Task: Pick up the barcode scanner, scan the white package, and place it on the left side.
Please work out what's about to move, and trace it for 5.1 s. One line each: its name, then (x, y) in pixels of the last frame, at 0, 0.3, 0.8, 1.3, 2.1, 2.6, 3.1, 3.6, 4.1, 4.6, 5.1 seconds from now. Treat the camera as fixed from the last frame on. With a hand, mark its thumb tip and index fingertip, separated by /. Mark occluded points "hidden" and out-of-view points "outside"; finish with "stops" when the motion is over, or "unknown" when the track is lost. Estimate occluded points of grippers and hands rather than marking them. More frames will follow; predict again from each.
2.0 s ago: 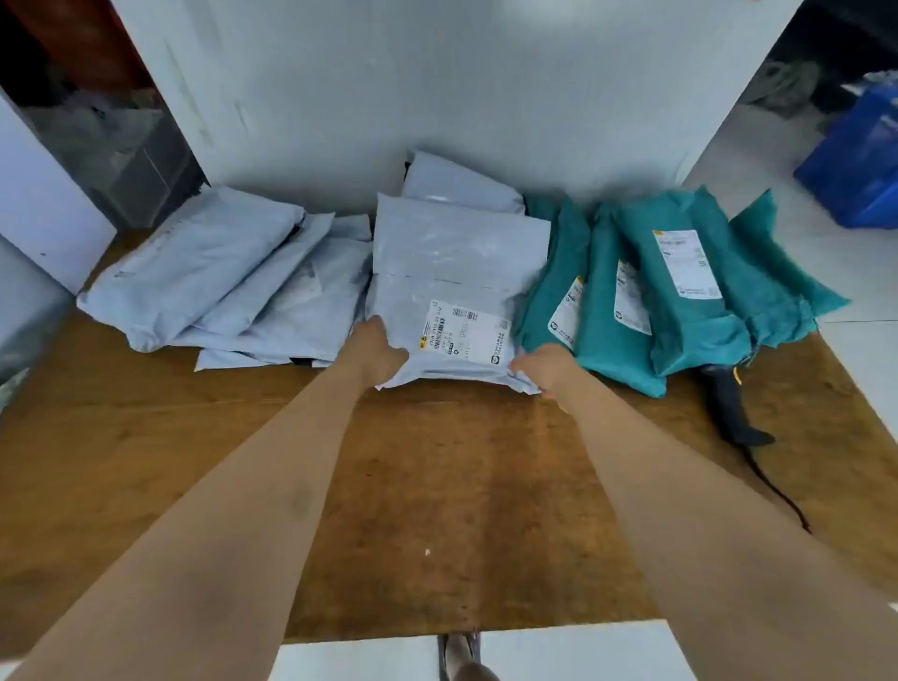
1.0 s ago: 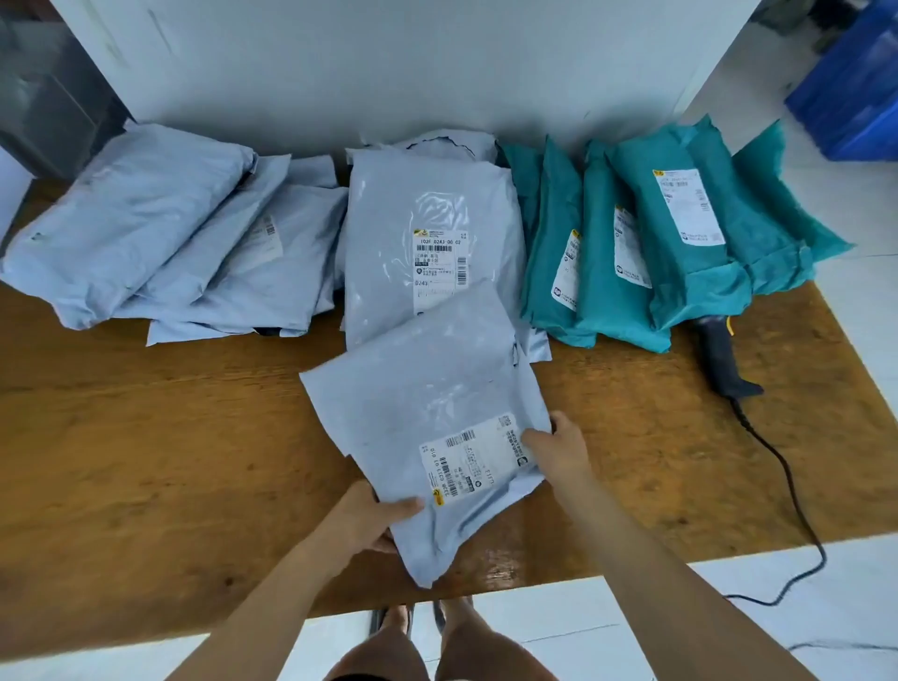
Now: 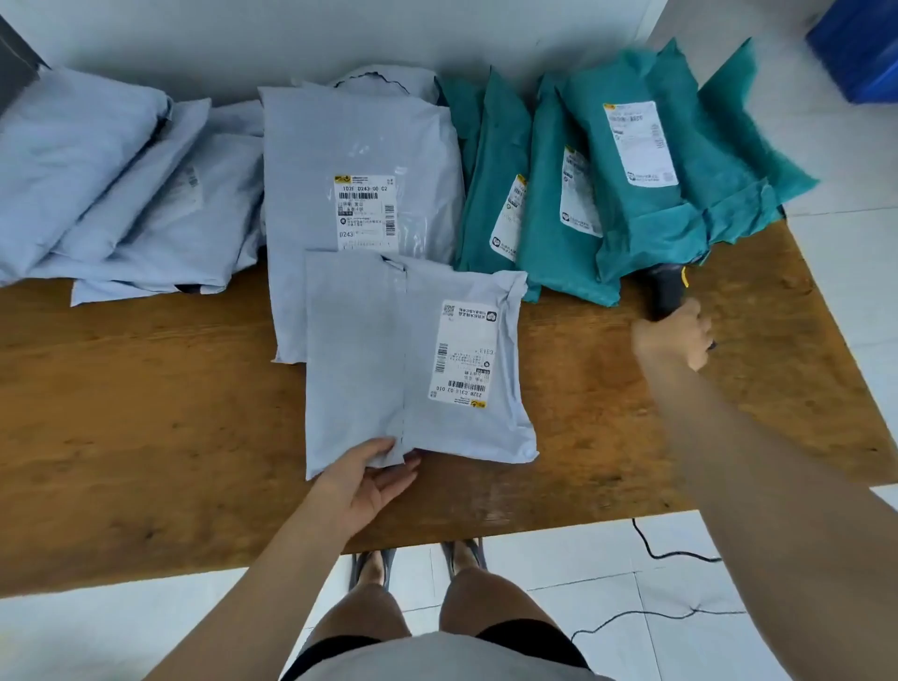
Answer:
white square mailer package: (414, 361) (410, 365) (411, 369) (388, 371) (386, 374) (199, 445) outside outside (13, 436) stops
black barcode scanner: (671, 298) (672, 293) (569, 389) (485, 420) (481, 424) (458, 365) (394, 365) (325, 368) (432, 346) (413, 364) (430, 357)
large glossy white mailer package: (362, 190) (362, 190) (362, 190) (362, 190) (362, 190) (362, 190) (362, 190) (362, 190) (364, 235) (379, 313) (387, 315)
left hand: (399, 445)/(391, 433) (389, 458)/(374, 451) (385, 465)/(366, 451) (346, 453)/(331, 436) (346, 453)/(328, 437) (97, 370)/(116, 359) (171, 412)/(122, 392) (133, 379)/(88, 356) (325, 312)/(313, 314) (312, 372)/(272, 362) (207, 392)/(145, 365)
right hand: (647, 326)/(687, 306) (651, 330)/(693, 301) (537, 404)/(549, 388) (481, 462)/(468, 423) (483, 470)/(463, 436) (441, 408)/(437, 372) (376, 411)/(375, 383) (301, 408)/(299, 380) (394, 380)/(400, 349) (373, 401)/(377, 376) (395, 390)/(412, 358)

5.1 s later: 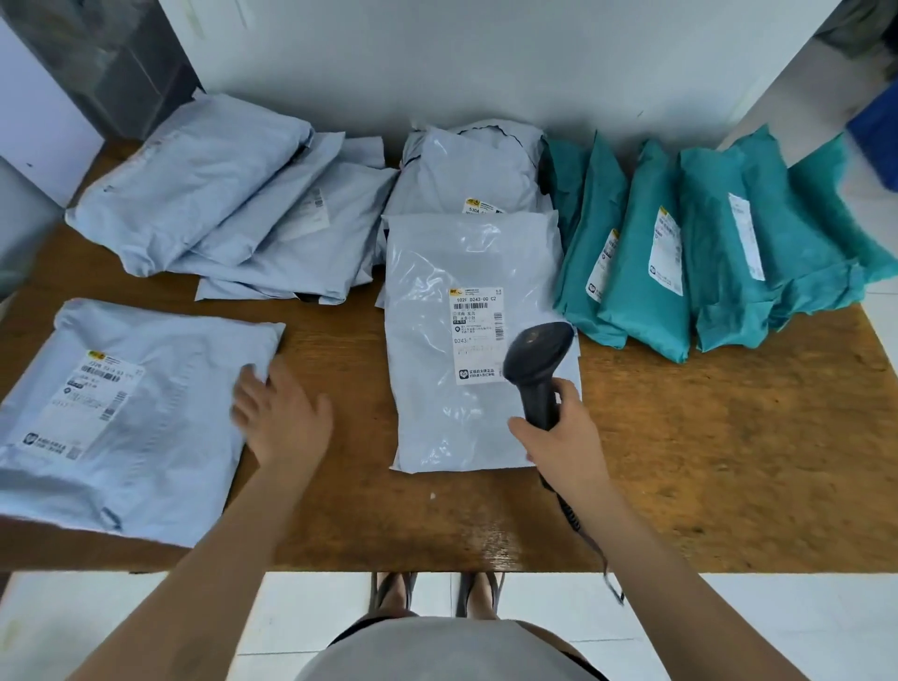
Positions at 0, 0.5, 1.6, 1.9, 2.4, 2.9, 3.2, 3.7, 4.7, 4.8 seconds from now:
white square mailer package: (137, 418) (194, 408) outside outside outside outside outside outside outside outside
black barcode scanner: (539, 389) (524, 398) (529, 411) stops
left hand: (322, 396)/(272, 364) (230, 360)/(201, 401) outside outside outside outside outside outside outside outside
right hand: (513, 417)/(530, 388) (507, 423)/(553, 387) outside unknown

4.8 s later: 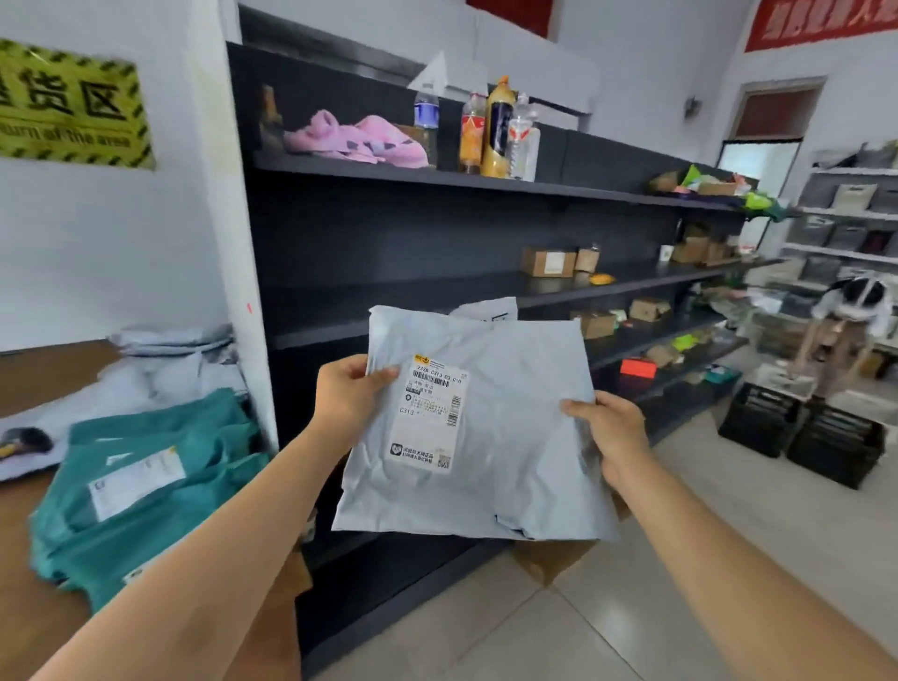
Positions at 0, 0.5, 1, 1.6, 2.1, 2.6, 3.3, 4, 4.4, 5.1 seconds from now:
white square mailer package: (477, 425) (388, 317) (339, 296) (331, 305) (331, 305) hidden hidden hidden hidden hidden
left hand: (400, 366)/(400, 372) (329, 284)/(323, 298) (293, 265)/(293, 270) (299, 300)/(304, 300) (217, 439)/(217, 425) outside unknown
right hand: (556, 405)/(558, 394) (438, 293)/(441, 291) (378, 272)/(379, 270) (346, 287)/(340, 285) (280, 400)/(272, 401) outside outside outside outside outside

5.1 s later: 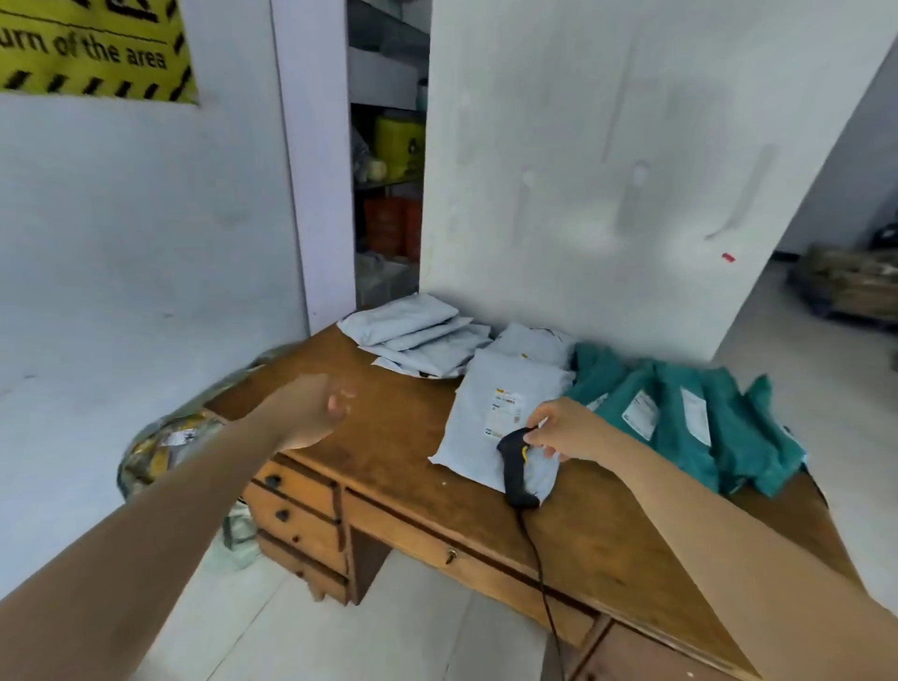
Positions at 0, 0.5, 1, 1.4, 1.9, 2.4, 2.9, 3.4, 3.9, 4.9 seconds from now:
black barcode scanner: (516, 466) (516, 466) (516, 451) (503, 430) (502, 422) (505, 416) (498, 412) (446, 395) (465, 401) (531, 416)
large glossy white mailer package: (502, 418) (502, 418) (503, 415) (500, 411) (500, 407) (499, 401) (475, 397) (336, 374) (324, 360) (394, 311)
flat white mailer package: (530, 347) (530, 347) (530, 347) (530, 347) (530, 347) (530, 347) (530, 347) (530, 347) (530, 347) (512, 377)
left hand: (344, 402)/(353, 396) (447, 421)/(448, 418) (461, 437)/(446, 433) (454, 437)/(447, 433) (455, 437)/(446, 434) (454, 437)/(448, 433) (426, 433)/(422, 432) (274, 399)/(272, 399) (332, 375)/(324, 363) (484, 399)/(481, 397)
right hand: (527, 439)/(527, 432) (515, 442)/(528, 441) (500, 461)/(521, 460) (484, 432)/(490, 434) (488, 426)/(488, 427) (488, 420)/(490, 420) (481, 414)/(485, 414) (427, 401)/(436, 403) (447, 404)/(452, 408) (510, 415)/(515, 419)

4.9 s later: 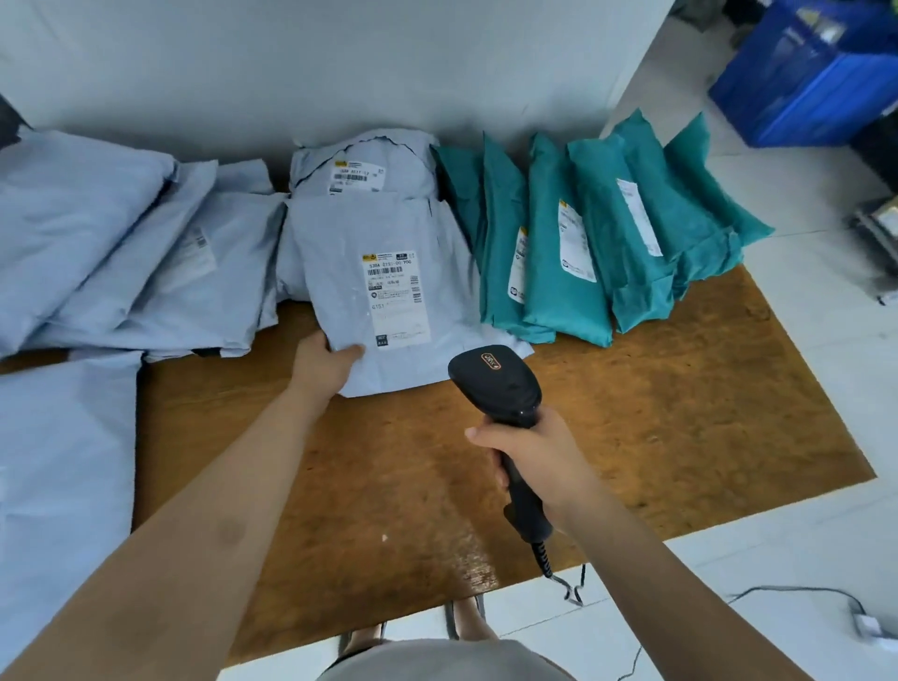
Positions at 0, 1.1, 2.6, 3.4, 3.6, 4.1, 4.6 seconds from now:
black barcode scanner: (508, 417) (409, 484) (222, 522) (469, 413) (497, 410) (499, 399) (430, 442)
flat white mailer package: (393, 292) (391, 425) outside outside stops
plump white mailer package: (365, 168) (365, 168) (365, 168) (365, 168) (363, 217) (377, 264) (386, 386)
left hand: (361, 346)/(347, 336) (330, 478)/(307, 486) outside (333, 300)/(330, 307) (345, 265)/(346, 306) (387, 342)/(386, 349) (308, 454)/(314, 464)
right hand: (467, 430)/(490, 448) (375, 508)/(390, 527) (184, 563)/(218, 576) (426, 419)/(448, 447) (455, 418)/(475, 444) (457, 408)/(478, 433) (389, 464)/(405, 480)

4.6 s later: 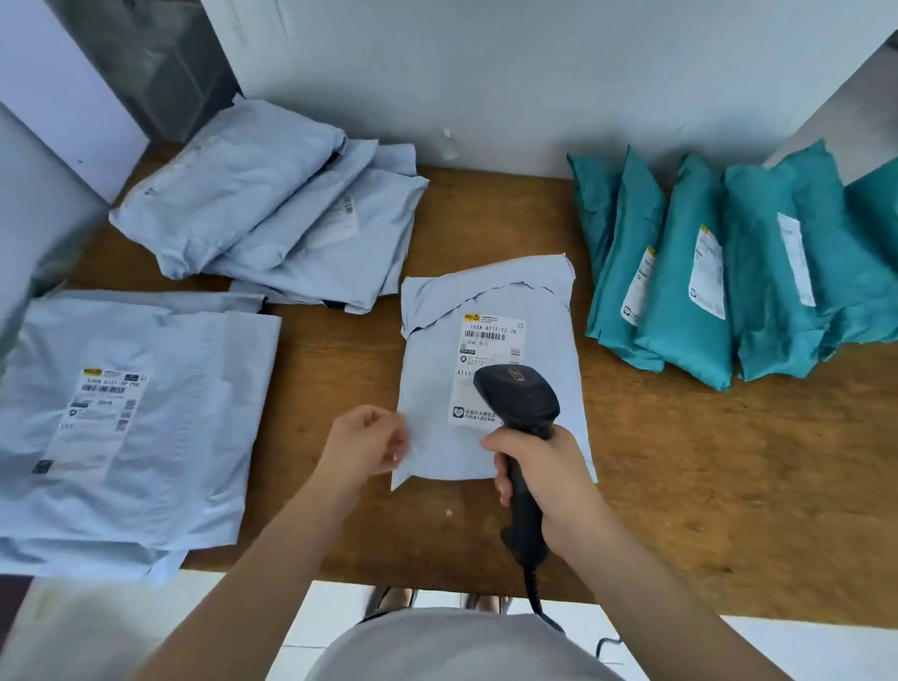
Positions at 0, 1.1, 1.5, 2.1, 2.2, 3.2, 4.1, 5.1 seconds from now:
black barcode scanner: (522, 431) (530, 439) (400, 412) (372, 410) (387, 396) (450, 365) (515, 463) (492, 477)
plump white mailer package: (491, 368) (490, 377) (316, 445) (75, 435) (72, 428) (75, 408) stops
rectangular white mailer package: (224, 183) (224, 183) (224, 183) (224, 183) (224, 183) (231, 194) (440, 400) (446, 400)
left hand: (400, 414)/(403, 426) (467, 394)/(441, 378) (260, 448)/(249, 408) (44, 341)/(8, 326) (94, 298)/(68, 283) (266, 223)/(252, 210) (382, 432)/(316, 424) (400, 423)/(379, 438)
right hand: (477, 442)/(492, 459) (483, 446)/(498, 479) (358, 436)/(386, 469) (336, 430)/(361, 461) (352, 414)/(378, 447) (411, 373)/(426, 400) (472, 477)/(500, 513) (448, 492)/(468, 520)

